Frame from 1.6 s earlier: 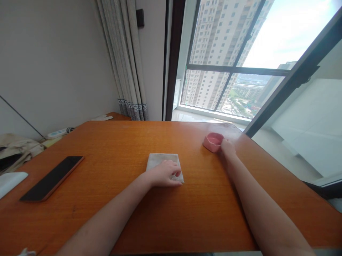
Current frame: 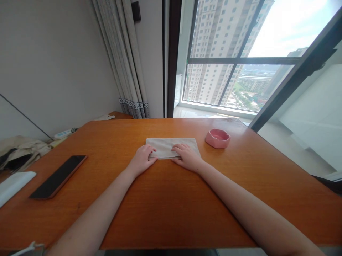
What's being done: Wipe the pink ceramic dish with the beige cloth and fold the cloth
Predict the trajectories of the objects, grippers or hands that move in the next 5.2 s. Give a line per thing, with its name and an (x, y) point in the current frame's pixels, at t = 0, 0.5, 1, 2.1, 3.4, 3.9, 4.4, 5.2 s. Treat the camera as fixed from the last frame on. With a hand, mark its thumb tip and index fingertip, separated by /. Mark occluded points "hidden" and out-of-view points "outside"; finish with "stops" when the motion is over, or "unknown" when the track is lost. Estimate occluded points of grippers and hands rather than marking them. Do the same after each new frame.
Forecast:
beige cloth: (170, 148) (171, 148) (171, 148) (169, 151) (153, 149) (160, 152) (163, 153) (238, 166)
left hand: (157, 158)/(156, 154) (152, 158)/(154, 158) (150, 157)/(152, 158) (159, 157)/(161, 149) (130, 145)/(124, 142) (167, 161)/(172, 159) (158, 150)/(160, 143) (166, 159)/(168, 149)
right hand: (174, 158)/(171, 152) (183, 155)/(181, 155) (183, 155)/(180, 156) (175, 155)/(178, 145) (177, 154)/(175, 146) (174, 158)/(171, 150) (174, 155)/(169, 144) (251, 169)/(244, 169)

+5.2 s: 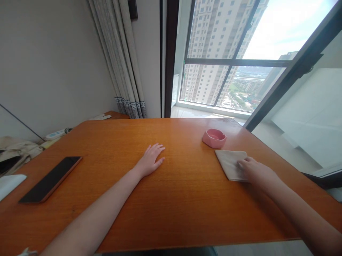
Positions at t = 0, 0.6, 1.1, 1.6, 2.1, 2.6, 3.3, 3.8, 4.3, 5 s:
pink ceramic dish: (214, 138) (214, 138) (214, 138) (214, 137) (173, 143) (108, 138) (105, 144) stops
beige cloth: (235, 165) (241, 168) (241, 168) (241, 168) (241, 168) (241, 168) (225, 170) (159, 170) (91, 184) (82, 184)
left hand: (164, 159)/(166, 150) (171, 160)/(175, 158) (172, 160)/(177, 157) (172, 160)/(175, 160) (172, 156)/(172, 153) (118, 146)/(112, 141) (119, 144)/(112, 135) (176, 182)/(177, 166) (95, 184)/(108, 177) (171, 148)/(171, 148)
right hand: (247, 168)/(240, 167) (170, 157)/(160, 150) (175, 156)/(166, 147) (208, 141)/(212, 142) (174, 155)/(174, 154) (191, 146)/(190, 146) (206, 158)/(210, 164) (189, 142)/(188, 143) (181, 150)/(179, 147) (173, 149)/(171, 146)

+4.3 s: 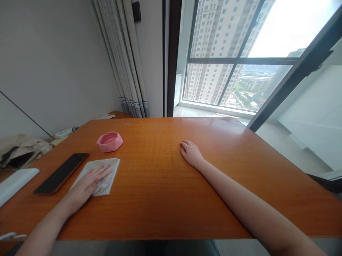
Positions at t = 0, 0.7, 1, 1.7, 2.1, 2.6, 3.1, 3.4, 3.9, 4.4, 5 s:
pink ceramic dish: (110, 142) (110, 142) (110, 142) (110, 142) (110, 140) (158, 138) (169, 147) (169, 147) (169, 148) (170, 148) (169, 155)
beige cloth: (97, 176) (89, 176) (89, 176) (89, 176) (89, 176) (89, 176) (89, 176) (89, 176) (94, 176) (99, 174) (170, 133)
left hand: (100, 177)/(112, 172) (172, 146)/(172, 146) (173, 150)/(174, 150) (144, 136)/(145, 129) (122, 142)/(117, 140) (164, 146)/(163, 143) (174, 158)/(175, 153) (175, 159)/(176, 153) (84, 167)/(86, 167) (94, 168)/(89, 168) (162, 127)/(162, 125)
right hand: (181, 148)/(180, 145) (174, 147)/(172, 144) (173, 145)/(172, 148) (172, 149)/(169, 148) (171, 149)/(169, 147) (181, 137)/(177, 132) (177, 142)/(174, 138) (177, 142)/(174, 138) (178, 142)/(174, 139) (178, 140)/(175, 138) (176, 129)/(171, 127)

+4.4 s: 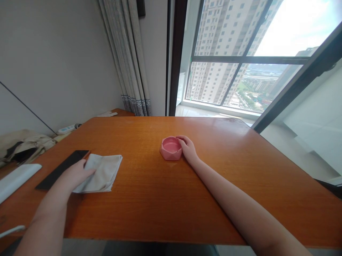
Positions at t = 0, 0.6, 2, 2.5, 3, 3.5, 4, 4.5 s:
pink ceramic dish: (172, 148) (170, 155) (161, 137) (161, 138) (160, 139) (162, 139) (162, 137) (164, 136)
beige cloth: (99, 173) (173, 133) (169, 144) (170, 145) (167, 147) (171, 146) stops
left hand: (94, 166)/(89, 166) (164, 126)/(163, 124) (158, 138)/(153, 131) (161, 141)/(157, 130) (160, 142)/(156, 132) (164, 142)/(154, 129) (164, 143)/(152, 129) (164, 141)/(155, 131)
right hand: (180, 140)/(177, 138) (178, 128)/(173, 126) (168, 148)/(167, 150) stops

